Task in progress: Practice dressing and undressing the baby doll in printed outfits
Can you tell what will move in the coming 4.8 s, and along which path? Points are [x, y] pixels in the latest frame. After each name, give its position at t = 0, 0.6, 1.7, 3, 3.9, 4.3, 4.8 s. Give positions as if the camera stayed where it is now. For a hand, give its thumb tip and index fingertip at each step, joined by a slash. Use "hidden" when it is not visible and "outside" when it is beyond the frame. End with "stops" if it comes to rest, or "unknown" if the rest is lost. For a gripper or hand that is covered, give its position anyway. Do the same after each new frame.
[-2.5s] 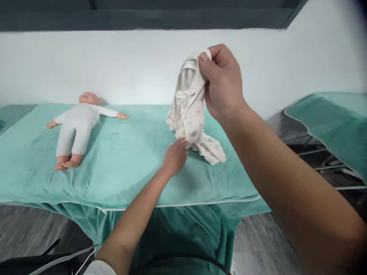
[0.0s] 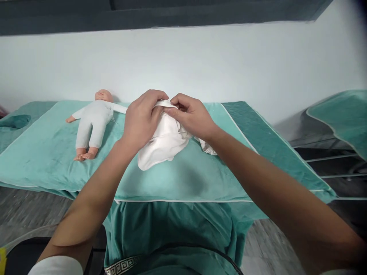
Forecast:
white printed baby shirt: [165, 137] [167, 123] [163, 146] [163, 133] [163, 131] stops
left hand: [158, 108]/[162, 102] [126, 110]/[135, 97] [153, 137]/[150, 133] [160, 127]/[153, 122] [155, 123]/[152, 118] [155, 139]/[159, 133] [135, 145]/[136, 142]
right hand: [165, 109]/[169, 111] [204, 103]/[193, 102] [166, 136]/[171, 129] [168, 122]/[171, 116] [167, 121]/[170, 116] [165, 137]/[167, 129] [180, 147]/[178, 147]

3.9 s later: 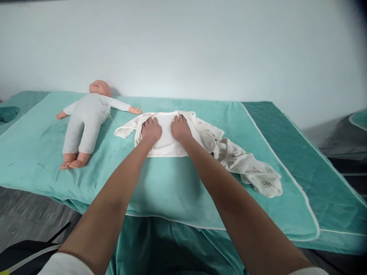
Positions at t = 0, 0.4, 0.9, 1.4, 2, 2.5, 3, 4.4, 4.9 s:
left hand: [158, 124]/[154, 117] [157, 145]/[162, 137] [132, 152]/[134, 149] [134, 156]/[137, 149] [142, 148]/[141, 148] [159, 163]/[166, 157] [152, 156]/[159, 152] [176, 159]/[178, 156] [195, 157]/[192, 155]
right hand: [173, 122]/[176, 115] [169, 142]/[172, 132] [188, 158]/[184, 156] [183, 155]/[185, 158] [154, 136]/[162, 126] [157, 132]/[161, 121] [173, 161]/[173, 149] [224, 131]/[224, 132] [202, 138]/[198, 136]

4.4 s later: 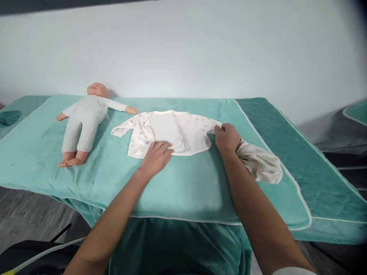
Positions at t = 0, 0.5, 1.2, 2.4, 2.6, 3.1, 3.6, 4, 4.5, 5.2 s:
left hand: [171, 155]/[173, 152] [190, 152]/[187, 151] [188, 149]/[183, 153] [130, 151]/[127, 147] [123, 149]/[118, 143] [115, 134]/[119, 127] [116, 130]/[114, 124] [104, 131]/[105, 128] [115, 128]/[115, 126] [117, 133]/[121, 130]
right hand: [217, 128]/[218, 129] [195, 134]/[192, 132] [187, 142]/[189, 148] [144, 118]/[145, 114] [139, 126]/[138, 125] [142, 128]/[140, 126] [146, 127]/[143, 126] [148, 126]/[145, 122] [146, 126]/[151, 118] [134, 147]/[140, 135]

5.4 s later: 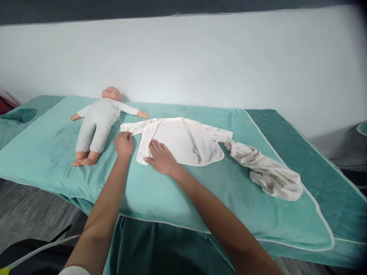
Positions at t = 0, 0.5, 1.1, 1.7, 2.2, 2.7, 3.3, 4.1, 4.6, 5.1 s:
baby doll with white cloth body: [102, 115] [102, 115] [102, 115] [106, 118] [112, 118] [163, 122] [178, 133] [183, 136] [185, 137] [186, 138]
white printed baby shirt: [177, 141] [176, 141] [176, 141] [176, 141] [176, 141] [176, 141] [176, 141] [164, 144] stops
left hand: [129, 137]/[132, 134] [135, 144]/[137, 137] [130, 144]/[133, 138] [97, 129]/[91, 122] [99, 115]/[104, 119] [154, 124]/[153, 118] [168, 134]/[167, 130] [156, 134]/[157, 128] [141, 126]/[143, 128] [140, 126]/[140, 127]
right hand: [145, 157]/[149, 143] [166, 152]/[174, 141] [174, 137]/[183, 130] [117, 107]/[120, 106] [112, 98]/[120, 94] [162, 95]/[175, 89] [179, 110]/[183, 106] [157, 119]/[160, 115] [158, 122]/[161, 119] [158, 126]/[161, 122]

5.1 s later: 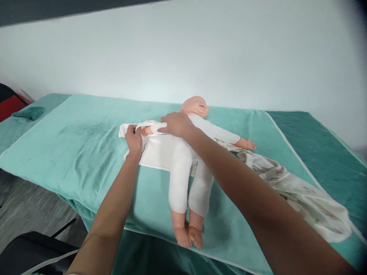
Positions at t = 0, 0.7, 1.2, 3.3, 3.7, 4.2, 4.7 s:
baby doll with white cloth body: [191, 144] [190, 141] hidden [171, 138] [167, 134] [162, 134] [165, 135]
white printed baby shirt: [163, 150] [164, 149] [155, 149] [200, 151] [195, 151] [197, 142] [197, 139]
left hand: [140, 129]/[139, 130] [145, 128]/[147, 126] [154, 121]/[153, 123] [205, 128]/[208, 126] [193, 116]/[201, 113] [189, 122]/[194, 121] [192, 123]/[196, 117]
right hand: [159, 129]/[163, 125] [214, 128]/[213, 130] unknown

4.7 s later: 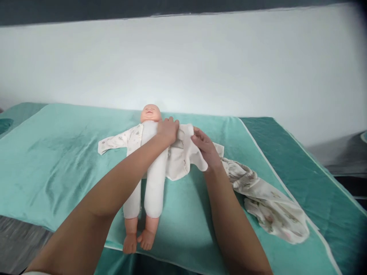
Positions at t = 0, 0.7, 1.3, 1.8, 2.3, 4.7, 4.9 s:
white printed baby shirt: [175, 153] [154, 151] [149, 151] [150, 150] [150, 153] [155, 149] [155, 150]
left hand: [173, 133]/[176, 128] [142, 131]/[143, 129] [125, 181]/[129, 168] [128, 174]/[128, 168] [120, 176]/[121, 170] [107, 151]/[97, 145] [105, 155]/[99, 148]
right hand: [189, 134]/[185, 129] [156, 166]/[162, 159] [165, 162]/[164, 156] [170, 178]/[171, 174] [177, 182]/[178, 174] [157, 161]/[149, 159] [179, 150]/[176, 147]

